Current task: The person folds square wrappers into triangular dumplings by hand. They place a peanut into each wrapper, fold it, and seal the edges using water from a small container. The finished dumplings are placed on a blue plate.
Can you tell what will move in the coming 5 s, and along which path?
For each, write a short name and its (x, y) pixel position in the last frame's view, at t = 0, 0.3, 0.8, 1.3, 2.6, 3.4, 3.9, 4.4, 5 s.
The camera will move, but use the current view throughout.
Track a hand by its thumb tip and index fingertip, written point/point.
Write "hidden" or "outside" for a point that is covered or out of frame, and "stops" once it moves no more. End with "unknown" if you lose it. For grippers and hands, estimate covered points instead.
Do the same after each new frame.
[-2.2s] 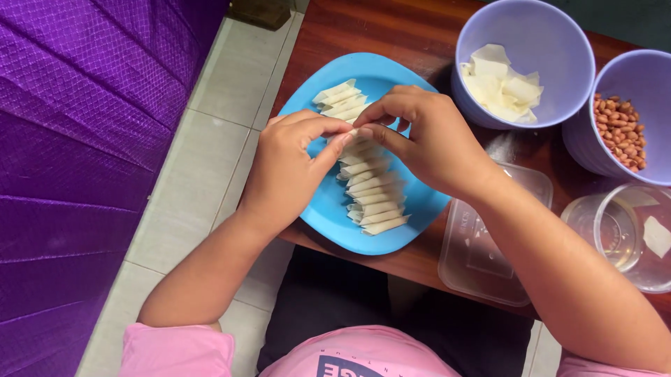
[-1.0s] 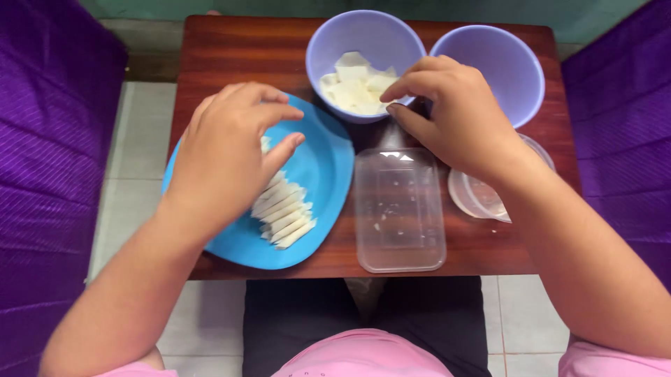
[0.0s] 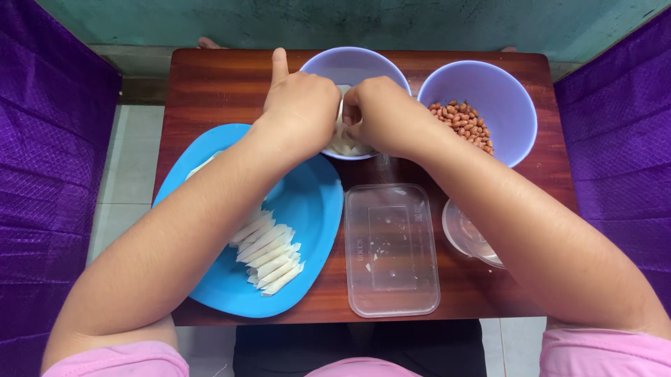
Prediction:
white dumpling wrapper: hidden (357, 114) (362, 114) (349, 98) (382, 261) (380, 254) (379, 257) stops
left hand: (311, 114)/(318, 130) (337, 92)/(337, 101) (351, 122)/(343, 77) (338, 117)/(332, 28) (383, 294)/(385, 264) (386, 289)/(383, 250) (419, 296)/(426, 256) (435, 118)/(440, 133) (434, 117)/(435, 118)
right hand: (361, 129)/(353, 132) (356, 110)/(360, 104) (363, 111)/(349, 90) (371, 106)/(355, 73) (396, 281)/(392, 266) (391, 277)/(388, 257) (433, 304)/(434, 286) (495, 131)/(486, 117) (462, 131)/(457, 121)

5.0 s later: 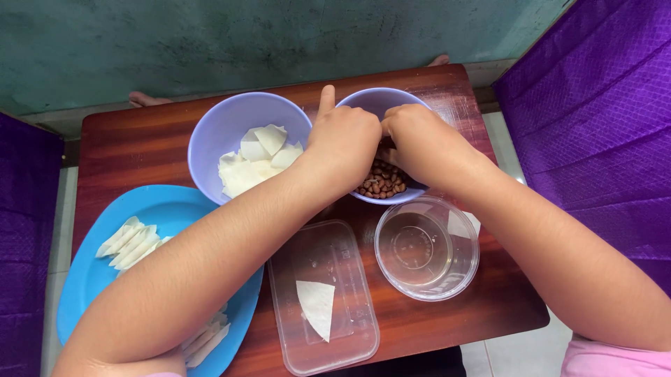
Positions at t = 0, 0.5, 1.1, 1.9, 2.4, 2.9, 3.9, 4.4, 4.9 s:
white dumpling wrapper: (317, 306) (317, 306) (318, 300) (320, 293) stops
left hand: (357, 145)/(359, 145) (354, 146)/(359, 144) (364, 264)/(370, 211) (322, 338)/(313, 300) (325, 343)/(316, 299) (325, 349)/(316, 339) (319, 343)/(317, 330) (318, 347)/(318, 346) (319, 341)/(317, 337)
right hand: (389, 154)/(383, 144) (384, 159)/(383, 148) (374, 277)/(387, 264) (324, 332)/(322, 325) (321, 334)/(315, 328) (324, 336)/(318, 331) (325, 334)/(320, 333) (326, 328)/(322, 325) (325, 332)/(320, 322)

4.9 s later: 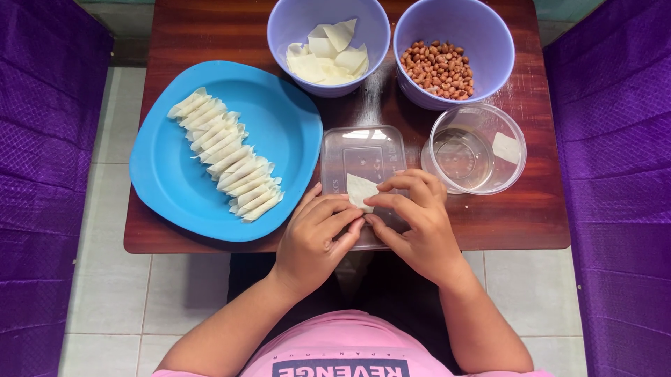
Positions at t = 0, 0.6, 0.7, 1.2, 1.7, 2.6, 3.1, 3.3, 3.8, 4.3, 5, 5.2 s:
left hand: (363, 219)/(362, 214) (363, 218)/(360, 210) (362, 216)/(359, 209) (360, 215)/(355, 208) (359, 220)/(355, 209) (362, 213)/(355, 205) (361, 211)/(355, 207) (361, 213)/(355, 207) (361, 215)/(357, 202) (361, 214)/(358, 196) (361, 211)/(357, 203) (359, 210)/(357, 204)

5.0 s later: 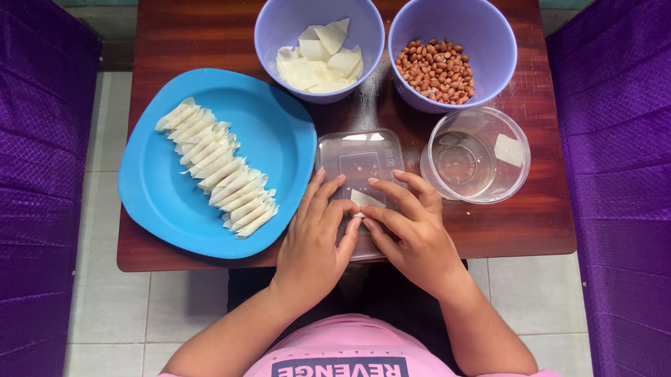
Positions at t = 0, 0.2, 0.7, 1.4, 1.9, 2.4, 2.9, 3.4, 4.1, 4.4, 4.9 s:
right hand: (366, 219)/(362, 212) (365, 219)/(362, 213) (367, 215)/(363, 210) (369, 213)/(367, 208) (449, 198)/(468, 187) (449, 201)/(466, 206) (443, 214)/(434, 206) (388, 209)/(372, 204) (382, 204)/(356, 195) (380, 218)/(367, 203) (367, 217)/(370, 210)

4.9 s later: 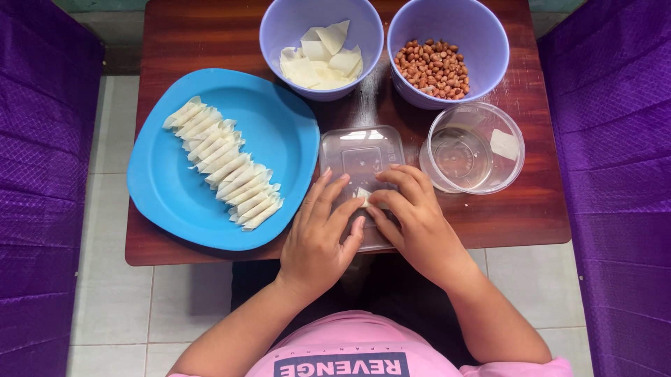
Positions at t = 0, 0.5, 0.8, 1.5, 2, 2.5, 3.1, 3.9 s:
white dumpling wrapper: (364, 198) (366, 212) (366, 213) (366, 209) (366, 210) (366, 212) (365, 215) (371, 216)
left hand: (361, 215)/(362, 199) (363, 216)/(362, 207) (366, 215)/(363, 207) (363, 212)/(361, 203) (364, 213)/(362, 205) (368, 216)/(363, 205) (369, 219)/(360, 213) (368, 221)/(367, 213)

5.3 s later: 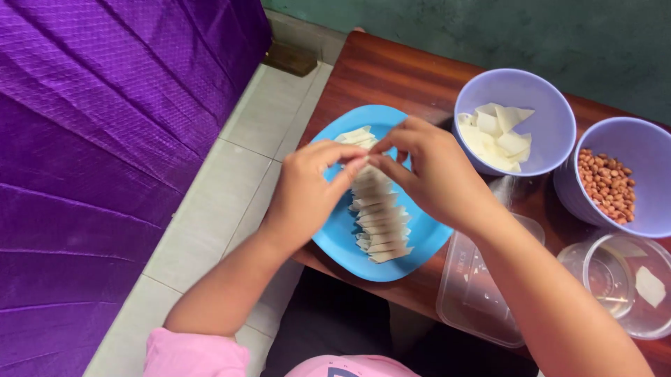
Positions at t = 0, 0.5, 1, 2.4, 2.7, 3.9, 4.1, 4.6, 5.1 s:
white dumpling wrapper: (368, 157) (356, 142) (356, 138) hidden hidden hidden (371, 142) stops
white dumpling wrapper: hidden hidden hidden hidden hidden (554, 140) (562, 204) (543, 311) (513, 287)
left hand: (365, 162)/(368, 153) (348, 142)/(354, 137) (345, 145)/(349, 138) (466, 115)/(468, 134) (470, 113)/(471, 128) (530, 136)/(520, 153) (554, 201)/(527, 222) (518, 294)/(533, 292) (479, 307)/(492, 280)
right hand: (370, 160)/(370, 159) (367, 142)/(367, 141) (364, 144)/(364, 141) (501, 151)/(494, 154) (515, 149)/(506, 142) (581, 134)/(575, 114) (579, 213)/(574, 196) (551, 316)/(554, 308) (523, 315)/(523, 303)

